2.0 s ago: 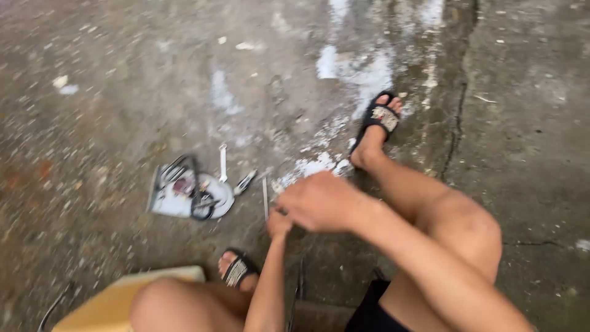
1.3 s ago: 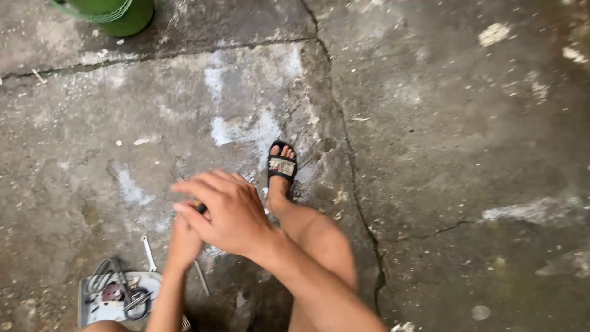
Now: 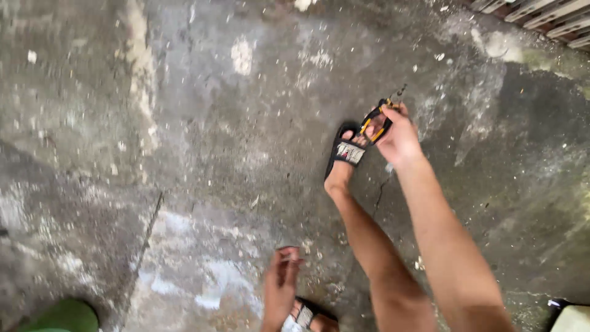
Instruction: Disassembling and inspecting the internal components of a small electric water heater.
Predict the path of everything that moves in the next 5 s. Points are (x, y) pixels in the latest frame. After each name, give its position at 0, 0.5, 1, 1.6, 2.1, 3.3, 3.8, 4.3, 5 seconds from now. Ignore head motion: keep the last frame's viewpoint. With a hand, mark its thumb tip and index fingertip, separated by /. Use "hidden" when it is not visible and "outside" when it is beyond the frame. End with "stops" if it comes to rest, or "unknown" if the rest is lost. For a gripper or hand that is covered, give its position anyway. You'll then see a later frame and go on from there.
yellow and black pliers: (380, 117) outside outside hidden hidden hidden hidden hidden hidden
left hand: (294, 257)/(297, 254) (335, 109)/(338, 112) (290, 187)/(295, 187) outside outside outside outside outside outside
right hand: (381, 108)/(395, 109) outside (353, 138)/(351, 135) outside outside outside outside outside outside

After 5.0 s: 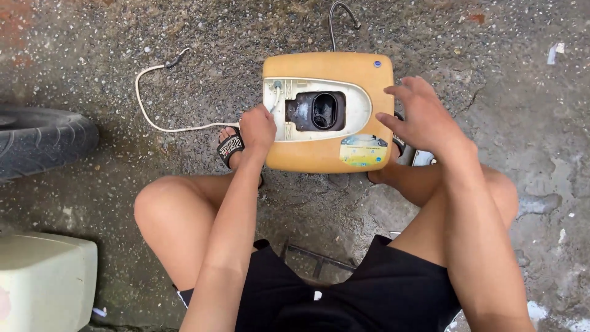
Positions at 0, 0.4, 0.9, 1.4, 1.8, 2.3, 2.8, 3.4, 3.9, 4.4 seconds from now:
metal heating element with oval flange: (452, 169) (452, 169) (452, 169) (452, 169) (452, 169) (452, 169) (449, 173) outside (416, 90) (345, 78)
left hand: (269, 116)/(268, 119) (280, 100)/(277, 111) (276, 100)/(273, 108) (279, 100)/(267, 107) (276, 109)/(269, 105) (329, 147)/(321, 127) (328, 149)/(321, 134) (515, 201)/(516, 137) (408, 116)/(404, 101) (341, 83)/(337, 70)
right hand: (380, 117)/(386, 91) (373, 122)/(379, 97) (376, 124)/(385, 100) (430, 128)/(434, 113) (524, 244)/(503, 240) (427, 238)/(428, 233) (427, 193)/(430, 191) outside (428, 173)/(430, 163) (427, 170)/(427, 164)

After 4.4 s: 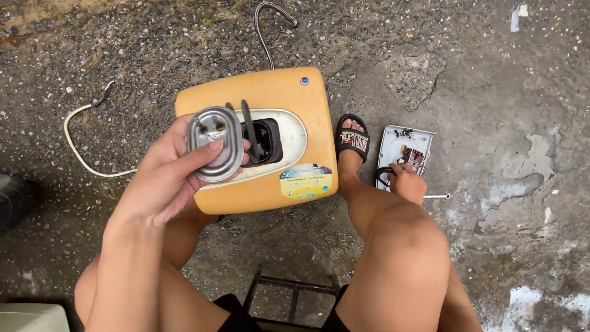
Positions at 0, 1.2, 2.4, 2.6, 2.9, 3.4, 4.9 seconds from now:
metal heating element with oval flange: (221, 141) (75, 154) (226, 119) (228, 105) (223, 111) (90, 138) (24, 150)
black oval rubber gasket: (385, 176) (292, 115) (428, 170) (432, 167) (435, 160) (369, 135) (237, 135)
dark red thermostat with wire: (412, 158) hidden (413, 160) (414, 157) (413, 155) (325, 146) (219, 146)
left hand: (219, 147)/(220, 125) (31, 165)/(26, 123) (220, 148)/(201, 107) (223, 137)/(202, 94) (219, 146)/(201, 100) (108, 154)/(59, 109) (22, 155)/outside
right hand: (391, 175)/(390, 167) (288, 103)/(294, 111) (399, 163)/(417, 171) (402, 157)/(421, 168) (404, 156)/(425, 163) (337, 165)/(327, 133) (231, 159)/(236, 149)

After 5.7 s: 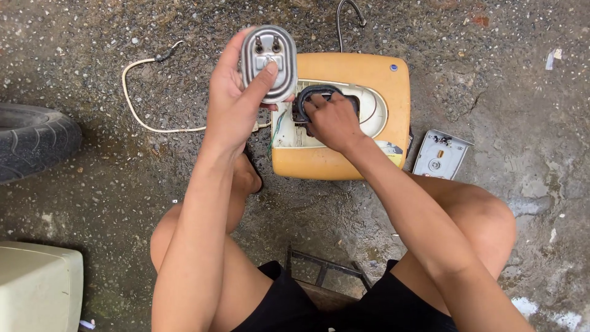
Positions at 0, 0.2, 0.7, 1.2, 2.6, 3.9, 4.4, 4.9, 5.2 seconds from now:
metal heating element with oval flange: (269, 65) (273, 54) (344, 98) (340, 79) (330, 117) (332, 114) (337, 114) (334, 113) (330, 112)
black oval rubber gasket: (318, 100) (401, 76) (493, 176) (459, 166) (451, 99) (457, 85) (449, 85) (367, 97) (337, 108)
dark red thermostat with wire: (301, 111) (362, 86) (464, 175) (437, 165) stops
left hand: (277, 66)/(262, 30) (280, 56)/(258, 18) (335, 77)/(338, 65) (329, 47)/(333, 44) (326, 119)/(316, 110) (317, 102)/(324, 97) (332, 114)/(325, 112) (328, 119)/(324, 128) (329, 114)/(329, 124)
right hand: (309, 123)/(314, 113) (370, 103)/(372, 75) (463, 183)/(475, 170) (437, 172)/(450, 172) (429, 99)/(436, 114) (435, 87)/(438, 98) (430, 90)/(430, 90) (358, 108)/(356, 105) (342, 112)/(339, 108)

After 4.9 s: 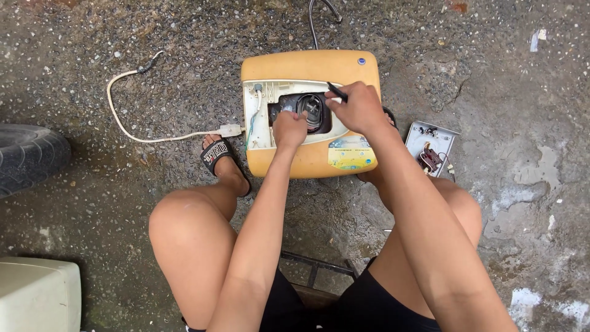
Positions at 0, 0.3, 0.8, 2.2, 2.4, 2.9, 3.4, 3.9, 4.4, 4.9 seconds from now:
black oval rubber gasket: (337, 92) (313, 105) (312, 106) (318, 105) (331, 103) (312, 113) (310, 116) (309, 115) (310, 110) (312, 103)
left hand: (306, 116)/(303, 126) (304, 111)/(305, 121) (303, 111)/(296, 123) (303, 103)/(304, 105) (304, 104)/(305, 105) (297, 104)/(305, 101) (295, 103)/(303, 100) (293, 100)/(291, 88) (317, 132)/(298, 104) (312, 123)/(301, 97)
right hand: (329, 104)/(328, 100) (318, 108)/(315, 105) (320, 109)/(320, 107) (312, 118)/(315, 108) (334, 97)/(334, 93) (327, 96)/(325, 97) (314, 114)/(314, 106) (311, 115)/(312, 114) (311, 112)/(311, 110) (313, 110)/(312, 110)

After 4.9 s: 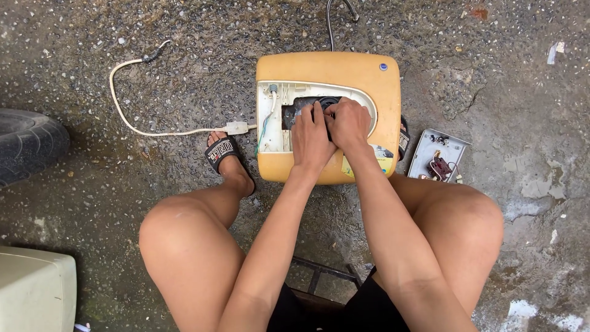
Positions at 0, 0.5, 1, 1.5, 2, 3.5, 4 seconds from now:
left hand: (327, 130)/(317, 103) (326, 134)/(318, 114) (324, 135)/(317, 113) (332, 128)/(322, 109) (331, 135)/(326, 121) (329, 125)/(322, 120) (325, 126)/(319, 130)

